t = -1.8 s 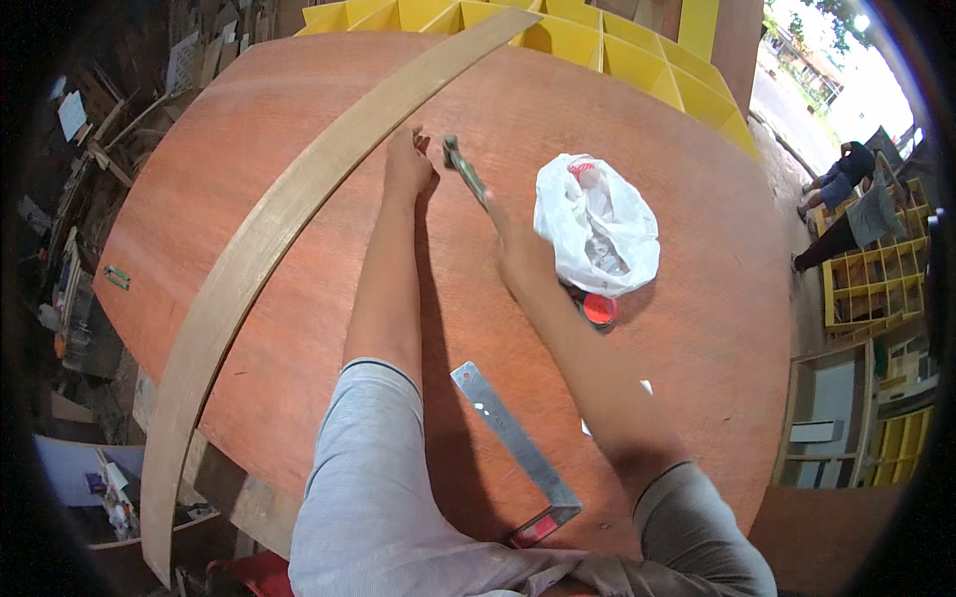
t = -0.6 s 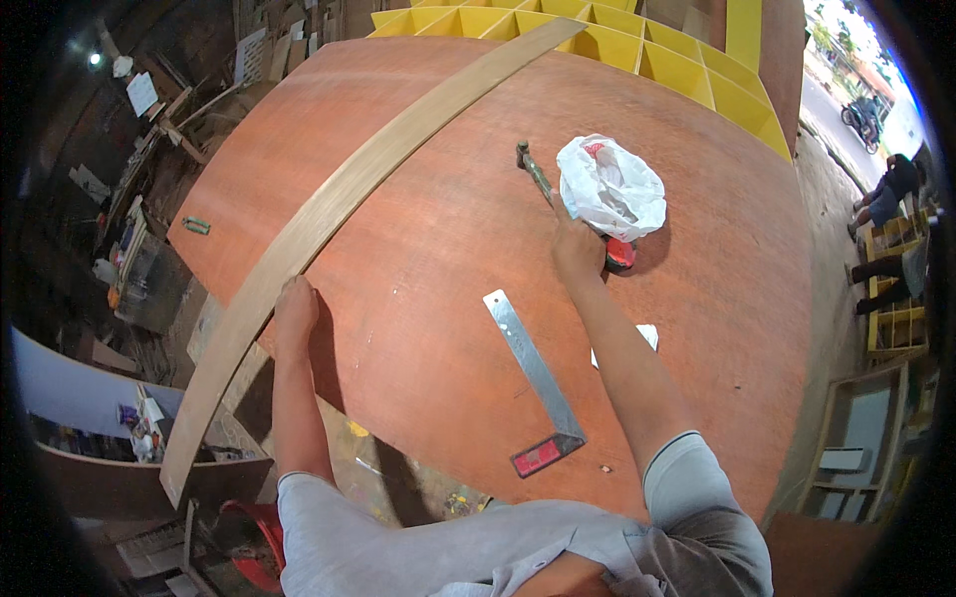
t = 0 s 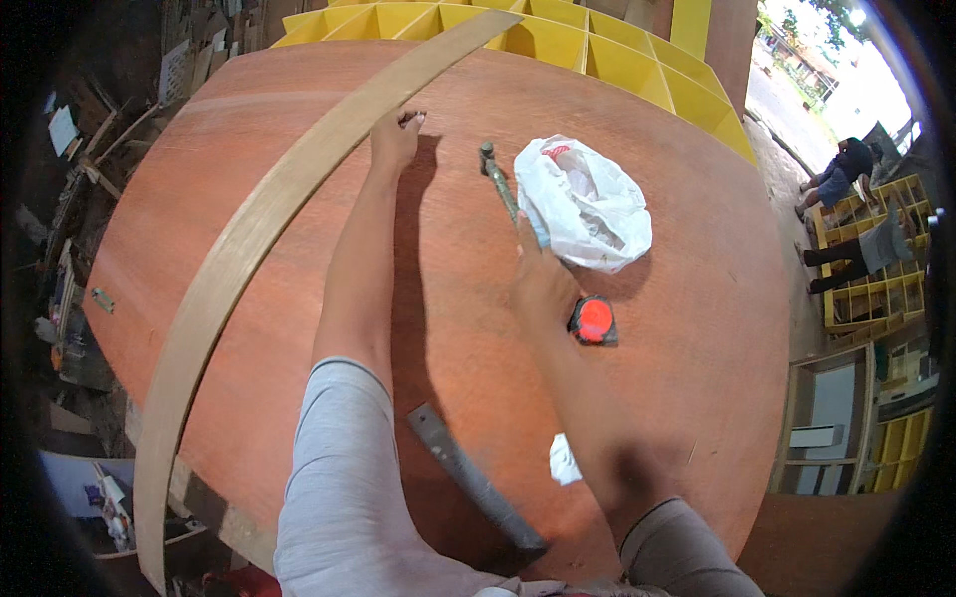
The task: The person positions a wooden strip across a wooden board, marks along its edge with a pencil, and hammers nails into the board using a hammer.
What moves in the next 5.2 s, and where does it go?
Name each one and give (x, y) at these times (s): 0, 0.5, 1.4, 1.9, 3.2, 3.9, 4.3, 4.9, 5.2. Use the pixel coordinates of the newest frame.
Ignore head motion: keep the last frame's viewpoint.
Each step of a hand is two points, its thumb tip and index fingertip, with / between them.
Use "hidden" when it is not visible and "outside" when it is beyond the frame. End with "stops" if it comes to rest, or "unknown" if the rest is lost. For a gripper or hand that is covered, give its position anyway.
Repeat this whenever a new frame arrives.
hammer: (502, 185) (505, 191) (462, 94) (458, 105) (448, 98) (445, 140) (493, 243) (572, 448) (554, 423)
left hand: (420, 116)/(417, 113) (428, 105)/(423, 101) (435, 106)/(423, 89) (434, 107)/(425, 95) (412, 114)/(409, 96) (421, 147)/(408, 125) (453, 238)/(444, 208) (274, 368)/(243, 344) (325, 425)/(277, 400)
right hand: (524, 254)/(525, 217) (526, 263)/(532, 221) (485, 139)/(481, 112) (484, 148)/(476, 112) (482, 148)/(471, 114) (476, 186)/(460, 153) (526, 294)/(522, 283) (595, 493)/(589, 469) (578, 469)/(579, 435)

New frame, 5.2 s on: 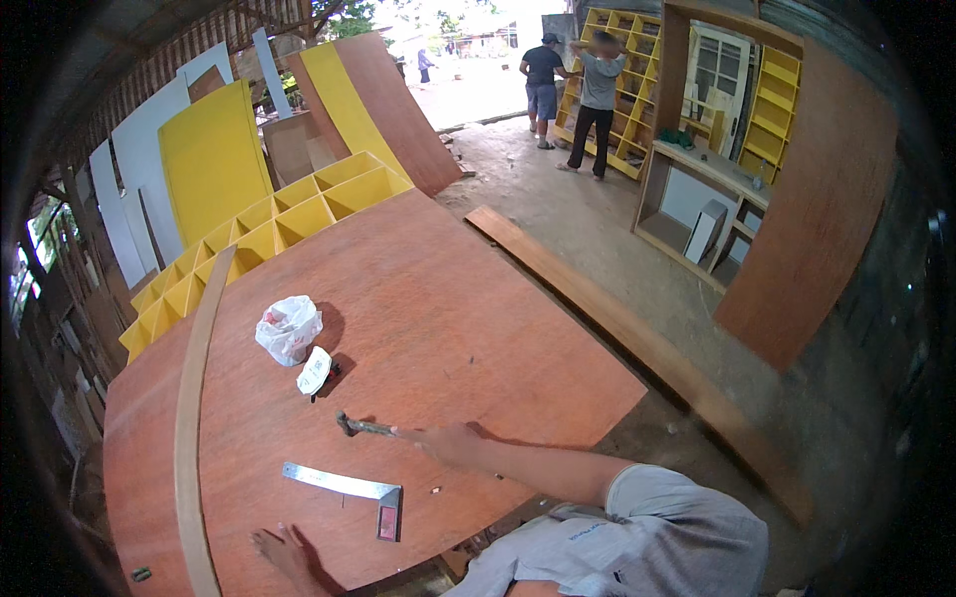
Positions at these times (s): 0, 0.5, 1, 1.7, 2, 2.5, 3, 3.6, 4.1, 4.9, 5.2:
hammer: (376, 428) (461, 350) (472, 363) (476, 359) (473, 360) (472, 365) (471, 368) (472, 367) (470, 368) (484, 364) (477, 371)
try square with red handle: (353, 485) (365, 487) (381, 436) stops
left hand: (288, 528)/(256, 531) (449, 493)/(410, 467) (409, 481)/(377, 454) (344, 525)/(326, 509) (335, 533)/(328, 520) (333, 530)/(323, 517) (334, 533)/(320, 516) (335, 534)/(321, 516) (328, 526)/(314, 515) (308, 482)/(295, 473) (274, 416)/(272, 414)
right hand: (430, 444)/(400, 424) (496, 390)/(492, 362) (507, 394)/(499, 365) (508, 389)/(503, 365) (505, 385)/(499, 360) (504, 393)/(498, 370) (504, 393)/(497, 369) (505, 393)/(498, 370) (502, 393)/(495, 371) (511, 390)/(508, 371) (508, 392)/(506, 372)

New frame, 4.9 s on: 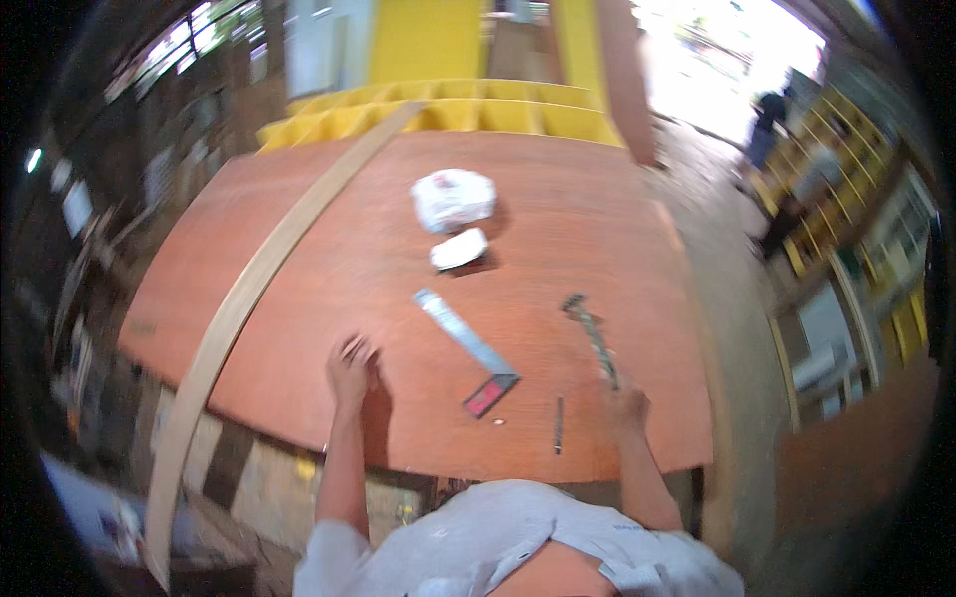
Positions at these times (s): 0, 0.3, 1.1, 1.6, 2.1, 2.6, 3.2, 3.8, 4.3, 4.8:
hammer: (595, 340) (582, 342) (592, 346) (582, 340) (581, 344) (577, 344) (572, 342) (588, 339) (720, 368) (731, 322)
left hand: (364, 348)/(357, 333) (369, 273)/(368, 270) (389, 267)/(388, 267) (397, 278)/(395, 276) (390, 281)/(389, 279) (386, 284)/(384, 282) (382, 282)/(385, 285) (377, 315)/(367, 305) (483, 388)/(475, 380) (582, 373)/(578, 370)
right hand: (603, 377)/(610, 359) (596, 377)/(605, 358) (603, 382)/(613, 367) (597, 376)/(608, 363) (593, 378)/(603, 366) (591, 380)/(599, 370) (587, 378)/(594, 371) (604, 384)/(612, 374) (733, 404)/(733, 393) (745, 349)/(743, 341)

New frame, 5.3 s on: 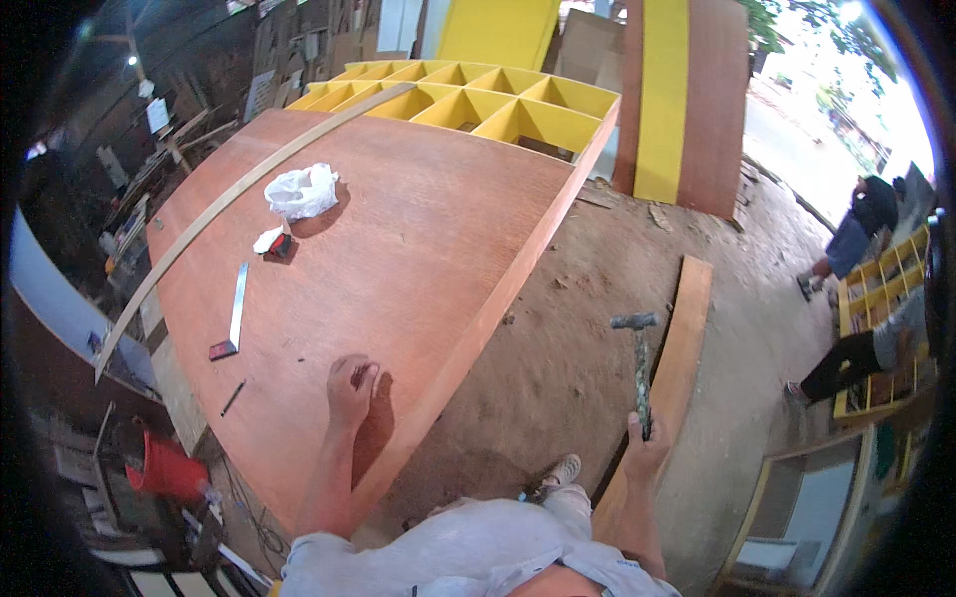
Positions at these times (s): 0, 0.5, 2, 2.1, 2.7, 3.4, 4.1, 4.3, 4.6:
hammer: (642, 370) (653, 214) (488, 149) (489, 150) (492, 142) (450, 205) stops
left hand: (370, 370)/(367, 363) (420, 292)/(417, 291) (414, 243)/(410, 243) (414, 243)/(409, 243) (418, 236)/(413, 236) (414, 365)/(410, 368) (328, 436)/(306, 408) (314, 489)/(302, 459) (251, 522)/(241, 496)
right hand: (633, 409)/(637, 406) (662, 254)/(665, 252) (517, 165)/(510, 163) (517, 167)/(511, 165) (514, 159)/(512, 156) (477, 219)/(475, 204) (294, 358)/(285, 341) (237, 413)/(227, 403) (234, 404)/(236, 400)

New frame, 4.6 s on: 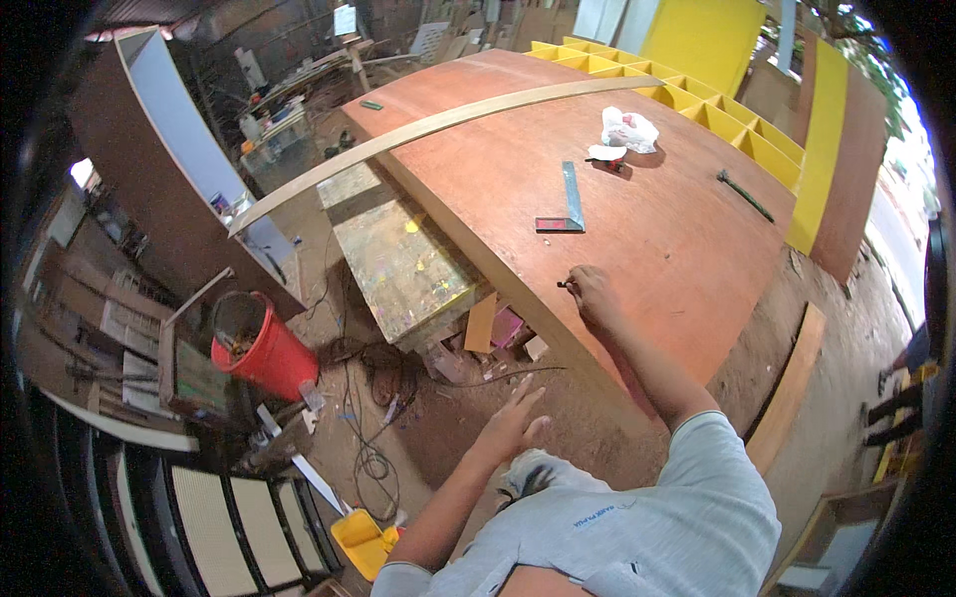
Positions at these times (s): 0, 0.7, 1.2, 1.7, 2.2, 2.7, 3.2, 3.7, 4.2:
long wooden strip: (433, 124) (433, 124) (433, 124) (385, 149) (385, 160) (368, 144) (395, 138) (404, 141) (402, 133)
dark pencil: (566, 284) (595, 277) (454, 239) (389, 201) (372, 183) (361, 160) (371, 121) (377, 120) (403, 112)
green-handled pincers: (370, 106) (370, 106) (370, 106) (370, 106) (370, 106) (370, 106) (370, 106) (368, 111) (401, 93)
left hand: (547, 421)/(544, 388) (313, 338)/(314, 331) (278, 254)/(281, 249) (283, 213)/(280, 197) (290, 207)/(285, 214) (298, 174)/(293, 180) (302, 163)/(297, 168) (307, 161)/(302, 165) (335, 146)/(335, 149)
right hand: (572, 285)/(574, 282) (593, 285)/(604, 284) (457, 232)/(466, 236) (386, 199)/(392, 205) (372, 180)/(377, 185) (361, 161)/(362, 172) (367, 126)/(377, 124) (378, 124)/(387, 120) (407, 113)/(414, 115)

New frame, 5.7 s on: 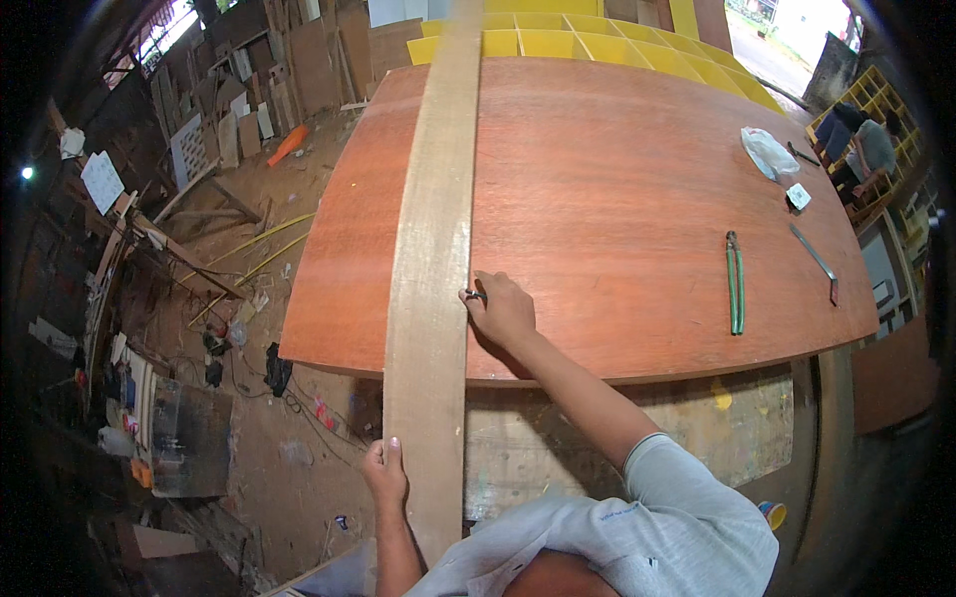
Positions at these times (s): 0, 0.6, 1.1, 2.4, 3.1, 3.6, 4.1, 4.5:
long wooden strip: (430, 269) (383, 285) (382, 296) (366, 367) (364, 366) (366, 343) (366, 332) (370, 331)
dark pencil: (474, 296) (474, 315) (471, 321) (480, 309) stops
left hand: (393, 440)/(398, 448) (347, 431)/(353, 437) (346, 435)/(351, 436) (334, 414)/(341, 426) stops
right hand: (469, 297)/(485, 280) (472, 318)/(478, 301) (471, 322)/(477, 309) (476, 308)/(481, 296) stops

